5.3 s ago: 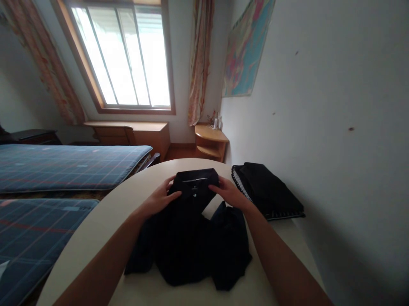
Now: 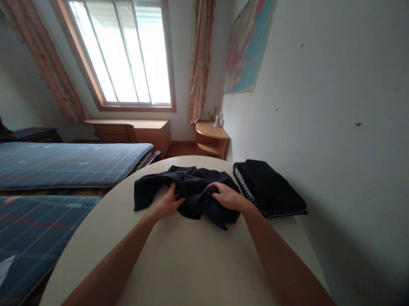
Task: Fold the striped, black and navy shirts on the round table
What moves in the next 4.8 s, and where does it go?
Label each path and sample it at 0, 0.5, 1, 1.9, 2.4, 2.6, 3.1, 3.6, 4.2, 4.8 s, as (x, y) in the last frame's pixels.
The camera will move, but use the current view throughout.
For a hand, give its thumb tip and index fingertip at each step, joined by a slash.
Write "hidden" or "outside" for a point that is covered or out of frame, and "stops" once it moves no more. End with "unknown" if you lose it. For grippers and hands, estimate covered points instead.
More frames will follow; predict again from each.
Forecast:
navy short-sleeved button-up shirt: (190, 191) (195, 185) (189, 195) (199, 228) (197, 247) (195, 260) (191, 267) (186, 250) (184, 225) (188, 218)
left hand: (183, 198)/(177, 180) (166, 180)/(163, 170) (160, 183)/(160, 175) (140, 219)/(140, 204) (161, 273)/(176, 249) (160, 285)/(171, 260) (168, 233)/(174, 219) (166, 208)/(157, 208) (172, 184)/(165, 178) (179, 177)/(175, 171)
right hand: (214, 194)/(207, 188) (235, 169)/(232, 165) (222, 187)/(232, 177) (275, 212)/(272, 212) (243, 276)/(229, 238) (246, 304)/(226, 248) outside (201, 205)/(202, 190) (195, 180)/(200, 175) (204, 177)/(209, 172)

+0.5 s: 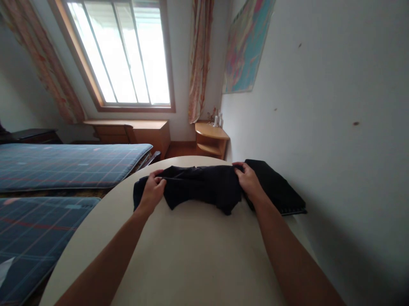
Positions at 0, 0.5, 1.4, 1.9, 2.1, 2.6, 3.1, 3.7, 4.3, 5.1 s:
navy short-sleeved button-up shirt: (195, 185) (189, 195) (198, 228) (197, 247) (195, 260) (191, 267) (186, 250) (184, 225) (188, 218) (176, 234)
left hand: (166, 180)/(163, 170) (159, 183)/(159, 175) (140, 219)/(140, 204) (161, 273)/(176, 249) (160, 285)/(171, 260) (168, 233)/(174, 219) (166, 208)/(157, 208) (171, 184)/(165, 178) (178, 177)/(175, 171) (133, 191)/(133, 187)
right hand: (235, 169)/(232, 165) (222, 187)/(231, 177) (274, 211)/(272, 211) (242, 275)/(229, 237) (246, 303)/(226, 248) outside (200, 205)/(202, 190) (195, 180)/(200, 175) (204, 177)/(209, 172) (202, 187)/(204, 182)

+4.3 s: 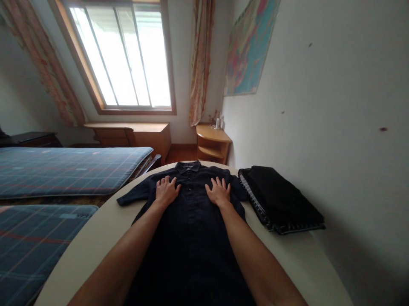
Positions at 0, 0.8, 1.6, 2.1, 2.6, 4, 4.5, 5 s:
navy short-sleeved button-up shirt: (190, 231) (177, 250) (177, 242) (177, 245) (177, 246) (175, 243) (172, 258) (177, 249)
left hand: (180, 185)/(176, 179) (131, 201)/(131, 197) (124, 196)/(119, 193) (117, 183)/(114, 182) (142, 205)/(140, 189) (156, 202)/(152, 192) (156, 218)/(148, 211) (183, 203)/(178, 192)
right hand: (207, 185)/(212, 179) (206, 197)/(207, 190) (207, 194)/(208, 188) (208, 194)/(208, 188) (208, 194)/(208, 188) (193, 199)/(200, 188) (186, 222)/(192, 203) (218, 195)/(219, 187)

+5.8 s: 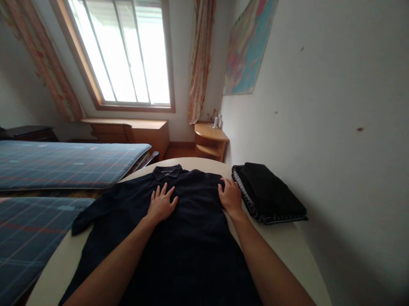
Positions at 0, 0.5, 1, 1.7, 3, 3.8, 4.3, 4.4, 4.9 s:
right hand: (220, 185)/(220, 180) (223, 188)/(220, 180) (215, 182)/(215, 169) (210, 184)/(212, 183) (189, 209)/(192, 193) (190, 209)/(192, 193) (191, 208)/(193, 193) (193, 207)/(193, 195) (215, 195)/(219, 199)

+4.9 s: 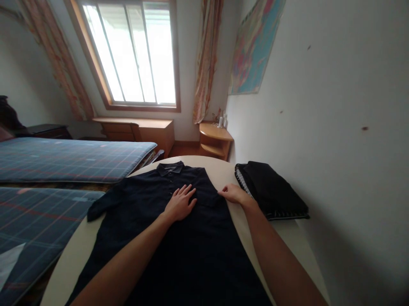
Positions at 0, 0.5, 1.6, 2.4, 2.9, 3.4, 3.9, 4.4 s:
navy short-sleeved button-up shirt: (176, 234) (179, 230) (173, 228) (164, 233) (161, 233) (160, 234) (159, 234) (165, 235)
left hand: (196, 199)/(197, 189) (198, 191)/(198, 182) (188, 188)/(191, 179) (184, 183)/(187, 184) (180, 188)/(182, 187) (179, 189)/(182, 187) (177, 191)/(182, 183) (183, 194)/(189, 185)
right hand: (218, 192)/(222, 195) (219, 187)/(220, 186) (201, 199)/(191, 184) (194, 232)/(188, 215) (188, 254)/(182, 235) (179, 261)/(174, 248) (176, 230)/(174, 226) (182, 221)/(185, 202)

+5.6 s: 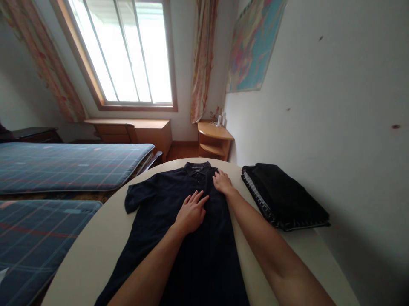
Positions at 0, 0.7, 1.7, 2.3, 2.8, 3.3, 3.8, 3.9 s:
navy short-sleeved button-up shirt: (187, 234) (191, 244) (198, 244) (198, 240) (199, 241) (200, 239) (201, 234) (202, 233)
left hand: (202, 209)/(208, 197) (207, 203)/(211, 193) (151, 194)/(147, 190) (150, 189)/(153, 178) (180, 210)/(183, 192) (158, 213)/(164, 200) (158, 207)/(162, 203) (159, 207)/(163, 204)
right hand: (214, 177)/(214, 174) (208, 228)/(213, 208) (206, 198)/(211, 189) (208, 197)/(210, 189) (208, 197)/(210, 189) (203, 197)/(201, 191) (196, 186)/(191, 184) (197, 188)/(193, 187)

